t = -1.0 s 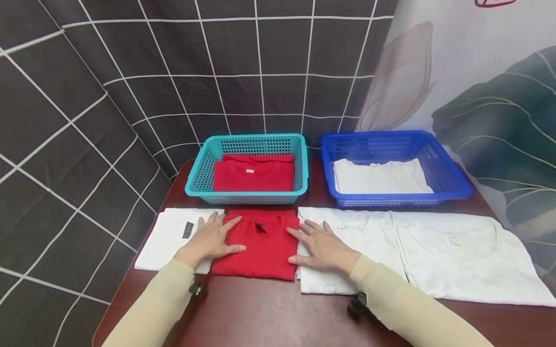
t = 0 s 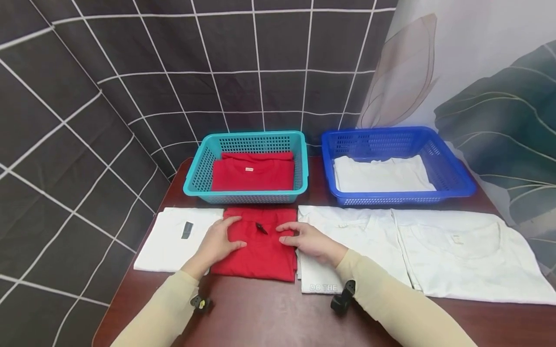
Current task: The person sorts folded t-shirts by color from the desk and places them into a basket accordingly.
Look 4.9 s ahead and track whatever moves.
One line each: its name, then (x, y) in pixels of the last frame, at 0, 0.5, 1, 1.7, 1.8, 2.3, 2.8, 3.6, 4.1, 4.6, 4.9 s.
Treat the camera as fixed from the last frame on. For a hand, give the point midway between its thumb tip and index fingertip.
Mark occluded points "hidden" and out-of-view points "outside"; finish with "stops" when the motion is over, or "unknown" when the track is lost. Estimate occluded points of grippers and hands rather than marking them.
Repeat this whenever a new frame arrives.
red folded t-shirt with black tag: (256, 244) (257, 243) (256, 242) (258, 202) (257, 193) (253, 164) (252, 160) (251, 167) (252, 174) stops
left hand: (246, 231) (240, 233) (234, 228) (230, 188) (230, 180) (230, 152) (232, 145) (233, 157) (231, 163) (247, 172) (272, 202)
right hand: (280, 235) (282, 233) (285, 231) (288, 190) (287, 181) (279, 150) (277, 145) (271, 156) (276, 151) (290, 153) (332, 179)

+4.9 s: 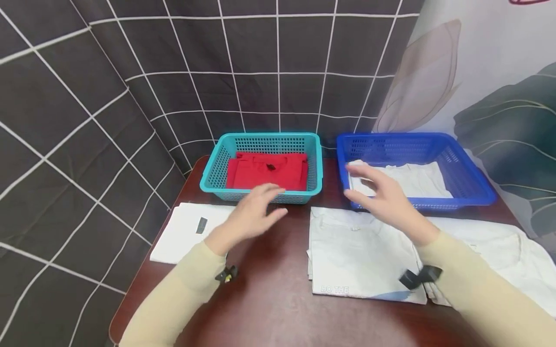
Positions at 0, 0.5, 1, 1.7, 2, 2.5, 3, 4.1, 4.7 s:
white folded t-shirt with blue print: (363, 253) (363, 253) (365, 254) (359, 254) (346, 253) (333, 251) (333, 252) (333, 252) (339, 253)
left hand: (289, 201) (332, 253) unknown
right hand: (350, 181) (393, 240) (380, 259) (371, 259) (358, 258) (345, 257) (370, 241) (361, 240) (370, 239)

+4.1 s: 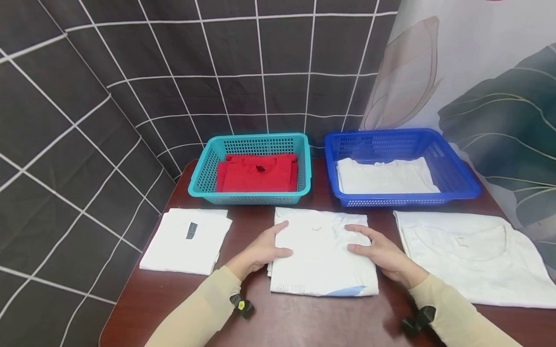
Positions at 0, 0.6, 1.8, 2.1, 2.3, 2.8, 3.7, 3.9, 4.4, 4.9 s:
white folded t-shirt with blue print: (322, 252) (328, 253) (383, 157) (392, 147) (393, 148) (389, 155) (386, 168) (382, 170) stops
left hand: (294, 237) (296, 234) (347, 141) (357, 132) (359, 135) (357, 143) (360, 149) (361, 150) (361, 174) (408, 245)
right hand: (350, 239) (358, 237) (418, 137) (426, 127) (425, 127) (419, 136) (416, 147) (419, 147) (436, 163) (482, 215)

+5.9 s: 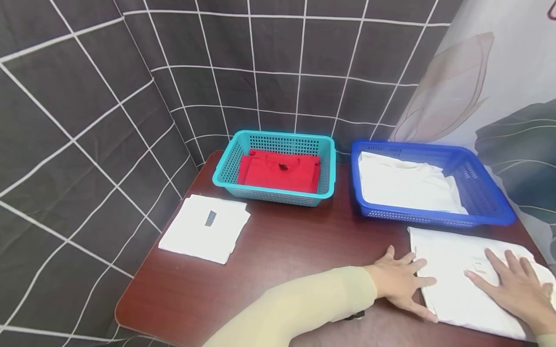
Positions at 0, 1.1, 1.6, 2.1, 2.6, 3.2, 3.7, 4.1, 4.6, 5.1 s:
large plain white folded t-shirt: (482, 280) (382, 262) (344, 254) (340, 251) (340, 250) (341, 251) (341, 250) (344, 254) (367, 245) (399, 196)
left hand: (445, 301) (335, 275) (300, 266) (294, 229) (294, 228) (304, 235) (309, 236) (309, 235) (326, 221) (360, 174)
right hand: (489, 261) (378, 245) (340, 237) (350, 232) (390, 239) (376, 243) (372, 241) (378, 243) (411, 233) (445, 186)

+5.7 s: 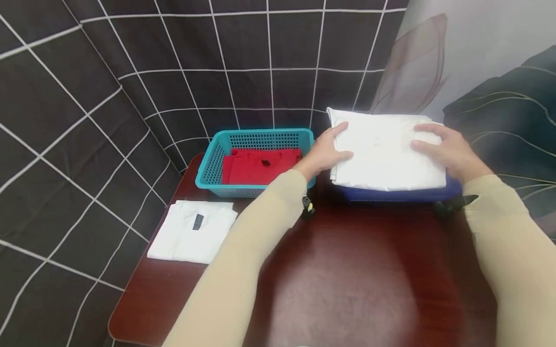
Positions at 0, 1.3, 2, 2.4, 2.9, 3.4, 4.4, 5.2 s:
small white folded t-shirt with dark label: (192, 231) (192, 231) (192, 231) (192, 231) (192, 231) (192, 231) (200, 233) (228, 236)
left hand: (355, 136) (364, 146) unknown
right hand: (420, 133) (421, 139) (427, 139) (417, 147) (349, 191) (282, 230) (234, 230) unknown

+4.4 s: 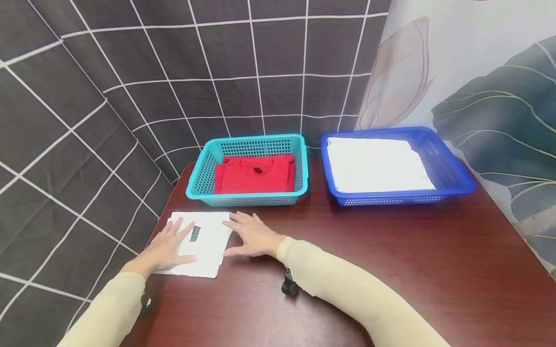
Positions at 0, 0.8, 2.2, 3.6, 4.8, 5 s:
small white folded t-shirt with dark label: (191, 244) (220, 246) (325, 244) (326, 241) (337, 222) (343, 199)
left hand: (197, 240) (225, 243) (333, 239) (307, 233) (312, 213) (319, 192)

